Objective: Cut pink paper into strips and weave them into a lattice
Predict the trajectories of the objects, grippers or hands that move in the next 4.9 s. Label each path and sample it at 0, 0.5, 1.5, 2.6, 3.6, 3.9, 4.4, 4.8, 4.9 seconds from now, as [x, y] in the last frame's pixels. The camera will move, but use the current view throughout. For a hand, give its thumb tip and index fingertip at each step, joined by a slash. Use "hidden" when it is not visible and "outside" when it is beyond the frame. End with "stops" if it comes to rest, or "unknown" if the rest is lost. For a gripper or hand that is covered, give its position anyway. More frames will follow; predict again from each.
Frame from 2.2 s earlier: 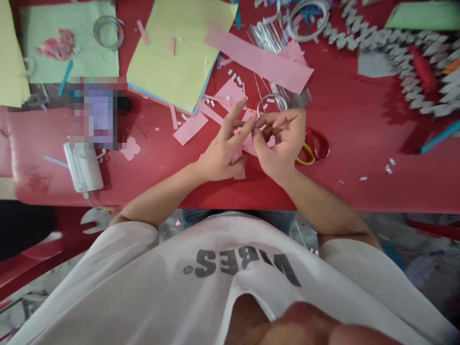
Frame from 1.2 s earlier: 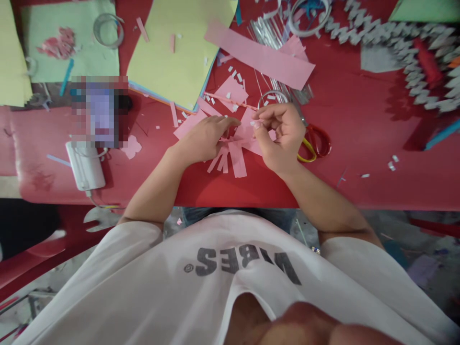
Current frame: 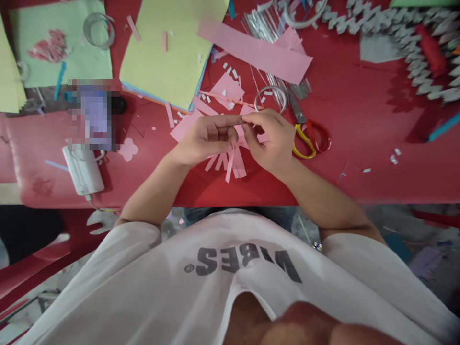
narrow pink paper strip: [231, 161] [235, 150] [234, 148] [236, 145] [239, 142] [245, 149] [257, 126] stops
left hand: [235, 143]/[247, 121] [234, 149]/[249, 129] [233, 129]/[229, 98] [236, 134]/[236, 115] [230, 123]/[228, 115] [229, 119]/[229, 111] [230, 149]/[233, 137] [228, 147]/[234, 139] [229, 145]/[233, 139]
right hand: [248, 128]/[241, 121] [247, 133]/[246, 132] [236, 129]/[239, 132] [234, 132]/[245, 129] [230, 133]/[236, 137] [232, 131]/[242, 138] [257, 103]/[261, 117] stops

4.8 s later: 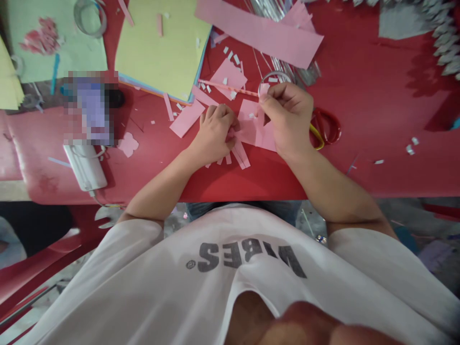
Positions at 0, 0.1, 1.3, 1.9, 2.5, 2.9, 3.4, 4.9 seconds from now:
pink paper lattice piece with joined strips: [239, 149] [239, 148] [221, 112] [222, 126] [220, 127] stops
narrow pink paper strip: [261, 117] [261, 117] [256, 131] [253, 140] stops
left hand: [230, 140]/[236, 131] [231, 138]/[235, 131] [229, 113]/[221, 87] [240, 120]/[233, 105] [242, 124]/[233, 108] [243, 123]/[233, 109] [243, 127]/[233, 111] [243, 123]/[238, 112]
right hand: [259, 91]/[265, 106] [259, 91]/[265, 105] [241, 110]/[252, 114] [238, 121]/[248, 123] [240, 119]/[248, 121] [239, 120]/[247, 123] stops

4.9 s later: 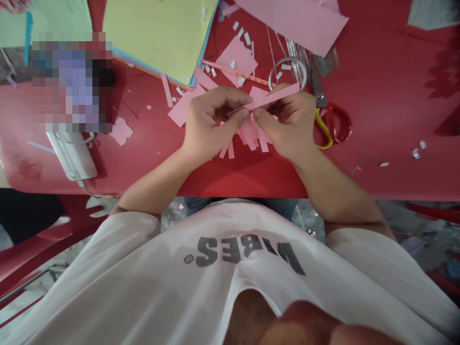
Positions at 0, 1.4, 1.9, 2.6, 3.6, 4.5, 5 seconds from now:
left hand: [255, 115]/[249, 102] [250, 117]/[248, 100] [252, 117]/[250, 103] [250, 116]/[248, 102] [251, 117]/[249, 102] [252, 109]/[249, 103] [252, 106]/[250, 102]

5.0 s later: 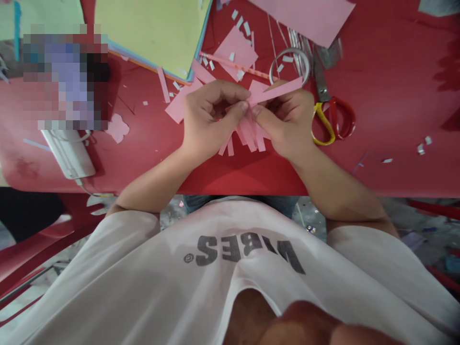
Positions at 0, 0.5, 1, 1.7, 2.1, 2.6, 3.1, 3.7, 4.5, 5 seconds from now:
pink paper lattice piece with joined strips: [247, 119] [247, 119] [248, 118] [250, 118] [252, 113] [257, 106] [258, 103] [257, 101] [254, 104] [249, 128]
narrow pink paper strip: [258, 134] [258, 134] [258, 131] [262, 134] [262, 122] [266, 114] [263, 112] hidden hidden hidden
left hand: [251, 100]/[249, 96] [250, 103]/[248, 97] [251, 102]/[249, 96] [253, 104]/[247, 95] [251, 102]/[246, 98] [252, 106]/[247, 115] [246, 99]/[251, 114] [257, 105]/[256, 104] [247, 104]/[247, 105] [250, 118]/[251, 108]
right hand: [246, 108]/[253, 112] [248, 107]/[254, 115] [263, 95]/[255, 106] [253, 98]/[255, 106] [258, 92]/[261, 99] [267, 86]/[271, 97] [281, 67]/[276, 100] [262, 87]/[260, 100] [253, 107]/[255, 103] [310, 70]/[308, 55]

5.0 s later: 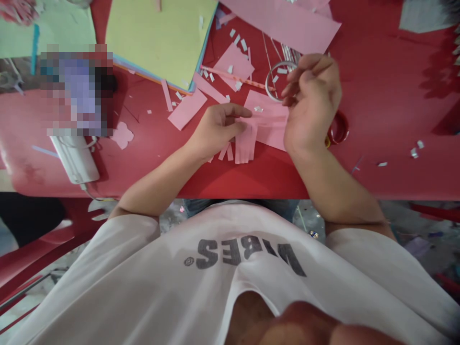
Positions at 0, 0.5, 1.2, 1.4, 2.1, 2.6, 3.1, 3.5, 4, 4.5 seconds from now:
pink paper lattice piece with joined strips: [247, 134] [248, 147] stops
thin roll of white double-sided tape: [283, 80] [278, 76] [270, 69] [274, 68] [274, 78] [279, 85] [268, 88] [269, 91] [269, 99] [273, 92]
left hand: [248, 125]/[249, 116] [231, 103]/[237, 92] [254, 138]/[259, 90] [254, 134]/[256, 91] [244, 119]/[248, 100] [250, 133]/[258, 103] [245, 127]/[241, 75] [248, 120]/[247, 103] [244, 116]/[243, 115] [197, 62]/[197, 74]

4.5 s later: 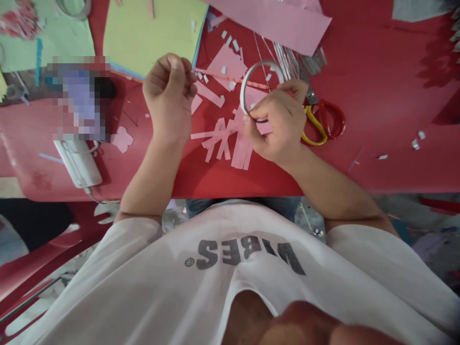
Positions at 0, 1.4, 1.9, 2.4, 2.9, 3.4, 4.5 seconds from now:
thin roll of white double-sided tape: [263, 89] [278, 78] stops
left hand: [189, 65]/[190, 76] [239, 138]/[255, 110] [243, 147]/[260, 107] [245, 151]/[258, 103] [238, 147]/[257, 99] [239, 143]/[261, 101] [220, 107]/[246, 83]
right hand: [250, 117]/[254, 123] [255, 121]/[263, 131] [254, 122]/[271, 134] [263, 115]/[277, 134] [267, 114]/[267, 94] [262, 116]/[262, 114] [260, 94]/[254, 90]

